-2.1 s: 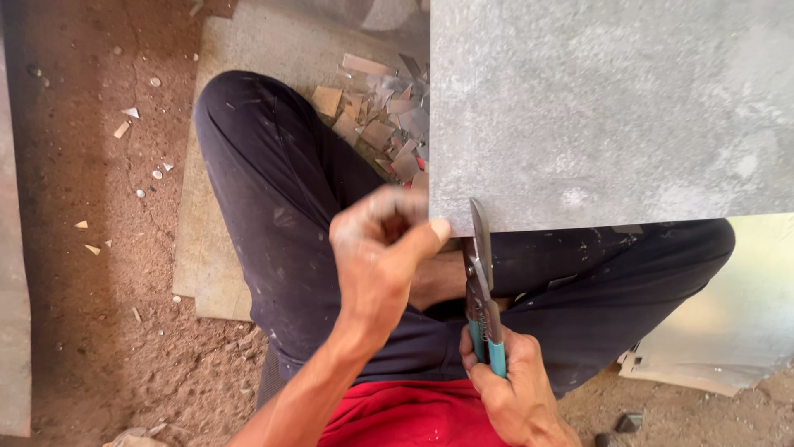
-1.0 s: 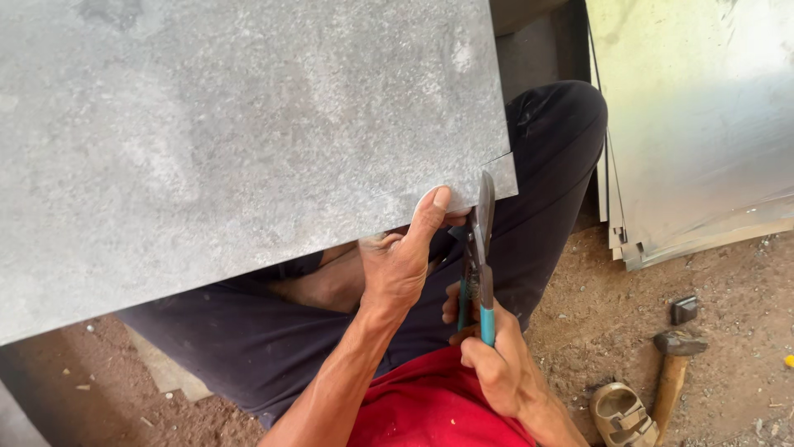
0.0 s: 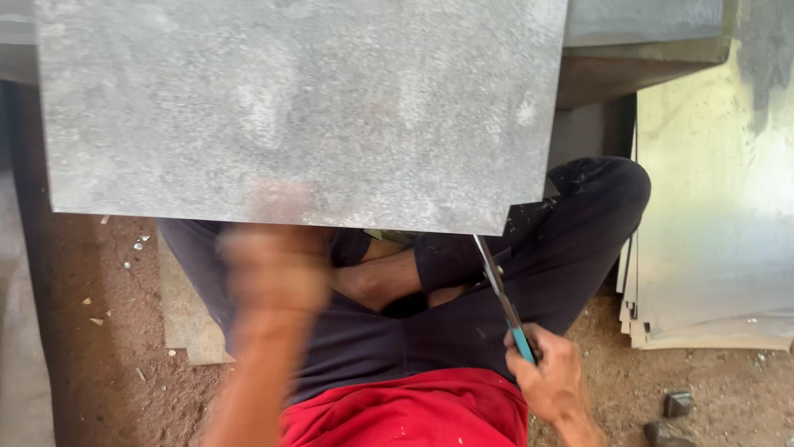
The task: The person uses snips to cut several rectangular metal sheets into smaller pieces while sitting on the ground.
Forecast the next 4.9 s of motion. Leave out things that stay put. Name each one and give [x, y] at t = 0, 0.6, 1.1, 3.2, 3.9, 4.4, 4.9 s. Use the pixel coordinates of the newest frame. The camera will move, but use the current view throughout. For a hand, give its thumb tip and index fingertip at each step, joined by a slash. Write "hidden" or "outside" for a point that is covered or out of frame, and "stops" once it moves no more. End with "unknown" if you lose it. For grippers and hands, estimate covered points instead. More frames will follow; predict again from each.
tin snips with teal handles: [502, 296] [420, 279] [425, 269] [530, 369] [530, 369] [530, 369] [501, 347]
mottled grey metal sheet: [298, 106] [491, 86] [483, 89] [364, 17] [706, 185] [758, 224] [724, 219]
shiny metal sheet with a row of white spots: [645, 19] [645, 19] [645, 19] [645, 19] [645, 19] [645, 19] outside
left hand: [307, 227]/[308, 204] [343, 214]/[349, 209] [344, 209]/[349, 205] [571, 248]/[548, 221] [632, 241]/[608, 251] [728, 280]/[726, 266] [74, 86]/[46, 98]
right hand: [512, 349]/[512, 343] [424, 361]/[398, 321] [424, 339]/[414, 324] [588, 307]/[587, 291] [721, 402]/[710, 408] [688, 379]/[678, 371] [497, 350]/[503, 332]

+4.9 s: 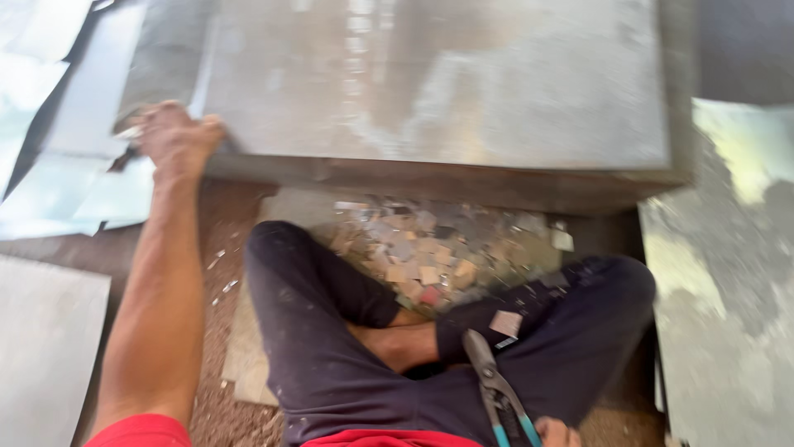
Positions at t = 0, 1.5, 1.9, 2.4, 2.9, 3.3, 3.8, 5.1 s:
tin snips with teal handles: [499, 395] [366, 276] [381, 277] [547, 372] [574, 357] [569, 374] [525, 371] [436, 311]
shiny metal sheet with a row of white spots: [434, 75] [254, 109] [293, 112] [422, 156] [526, 178] [507, 173] [405, 159] [424, 159]
left hand: [204, 130]/[184, 136] [311, 229]/[317, 227] [305, 157]/[309, 197] [513, 292]/[519, 292] [559, 299]/[561, 296] [554, 277]/[547, 272] [384, 235]/[378, 224] [412, 185]/[402, 224]
right hand: [499, 405]/[508, 390] [404, 352]/[394, 335] [414, 345]/[415, 346] [511, 446]/[506, 396] [529, 432]/[522, 394] [559, 434]/[573, 414] [519, 433]/[520, 426] [450, 386]/[450, 384]

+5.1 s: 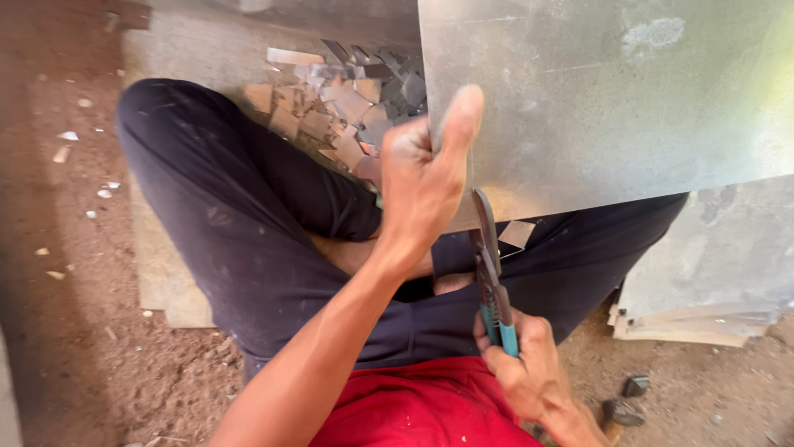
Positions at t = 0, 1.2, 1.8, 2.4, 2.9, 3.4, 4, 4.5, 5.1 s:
tin snips with teal handles: [491, 279] [580, 299] [575, 315] [558, 276] [430, 260] [418, 239] [523, 297] [570, 278] [563, 281]
shiny metal sheet with a row of white spots: [608, 99] [548, 94] [498, 50] outside [512, 23] [471, 12] [406, 53] [433, 94] [431, 77]
left hand: [467, 107]/[444, 165] [638, 238]/[632, 228] [632, 248]/[611, 217] [474, 172]/[467, 145] [353, 171]/[356, 161] [346, 166]/[350, 162] [447, 173]/[451, 212] [577, 216]/[577, 211] [565, 203]/[540, 191]
right hand: [490, 345]/[486, 339] [543, 347]/[533, 331] [553, 358]/[547, 345] [539, 343]/[530, 330] [445, 339]/[408, 299] [425, 314]/[414, 301] [527, 362]/[504, 331] [553, 351]/[537, 300] [580, 334]/[582, 318]

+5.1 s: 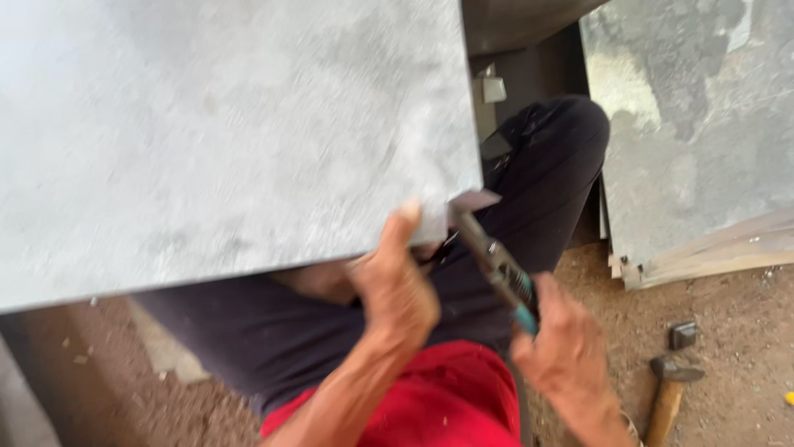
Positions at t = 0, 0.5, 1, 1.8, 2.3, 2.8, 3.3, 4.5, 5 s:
tin snips with teal handles: [500, 267] [479, 263] [420, 289] [393, 282] [531, 299] [514, 266] [526, 285] [478, 322] [478, 322]
shiny metal sheet with a row of white spots: [236, 130] [135, 159] [231, 117] [235, 125] [236, 115] [401, 80] [352, 72] outside [773, 81]
left hand: [418, 204]/[410, 194] [222, 240]/[201, 206] [256, 251]/[256, 240] [225, 209]/[235, 230] [457, 199]/[464, 204] [518, 189]/[515, 186] [484, 210]/[481, 198] [586, 149]/[572, 173] [257, 164]/[268, 160]
right hand: [527, 318]/[528, 300] [485, 325]/[480, 315] [423, 379]/[399, 340] [387, 354]/[386, 352] [507, 371]/[489, 324] [494, 332]/[480, 285] [538, 329]/[546, 311] [745, 289]/[740, 276] [697, 252]/[706, 240]

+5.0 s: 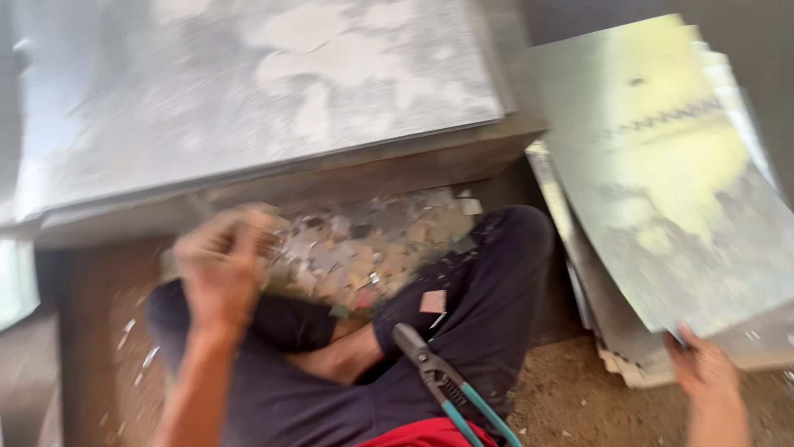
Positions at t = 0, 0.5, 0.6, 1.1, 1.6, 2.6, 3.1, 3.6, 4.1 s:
tin snips with teal handles: [447, 382] [442, 348] [447, 344] [410, 337] [273, 319] [412, 314] [399, 289] [413, 287] [404, 309]
shiny metal sheet with a row of white spots: [664, 174] [663, 200] stops
metal sheet with white stains and streaks: [261, 87] [293, 66] [282, 74] [216, 121] [223, 150] [233, 186] [247, 197] [218, 201] [175, 204]
left hand: [260, 215]/[268, 214] [31, 194]/[27, 200] [33, 200]/[28, 209] [194, 287]/[196, 291] [218, 282]/[222, 278] [334, 255]/[343, 283] [378, 242]/[387, 237] [351, 231]/[356, 227] [169, 284]/[184, 276]
right hand: [677, 332]/[688, 321] [460, 384]/[494, 357] [472, 372]/[500, 352] [445, 379]/[437, 366] [335, 385]/[327, 350] [436, 394]/[434, 355] [403, 366]/[402, 328] [459, 340]/[461, 330] [439, 362]/[442, 355]

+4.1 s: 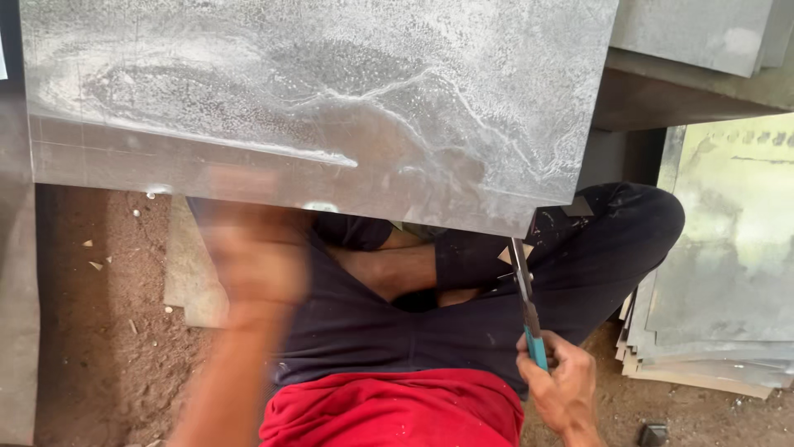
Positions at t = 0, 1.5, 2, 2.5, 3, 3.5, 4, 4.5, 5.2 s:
tin snips with teal handles: [526, 302] [461, 286] [470, 284] [577, 369] [584, 337] [582, 337] [552, 339] [497, 320] [477, 288]
metal sheet with white stains and streaks: [316, 106] [519, 105] [528, 111] [446, 141] [470, 140] [451, 114] [363, 104] [566, 75] [543, 92]
left hand: [279, 201]/[285, 193] [403, 226]/[402, 223] [393, 145]/[397, 182] [585, 269]/[586, 269] [591, 272]/[592, 266] [613, 269]/[587, 245] [210, 141]/[183, 121] [439, 196]/[446, 200] [419, 215]/[419, 210]
right hand: [522, 355]/[521, 347] [468, 366]/[443, 319] [480, 352]/[478, 350] [555, 416]/[536, 365] [566, 400]/[548, 368] [585, 393]/[587, 379] [538, 392]/[528, 383] [499, 394]/[479, 357] [481, 359]/[469, 342]

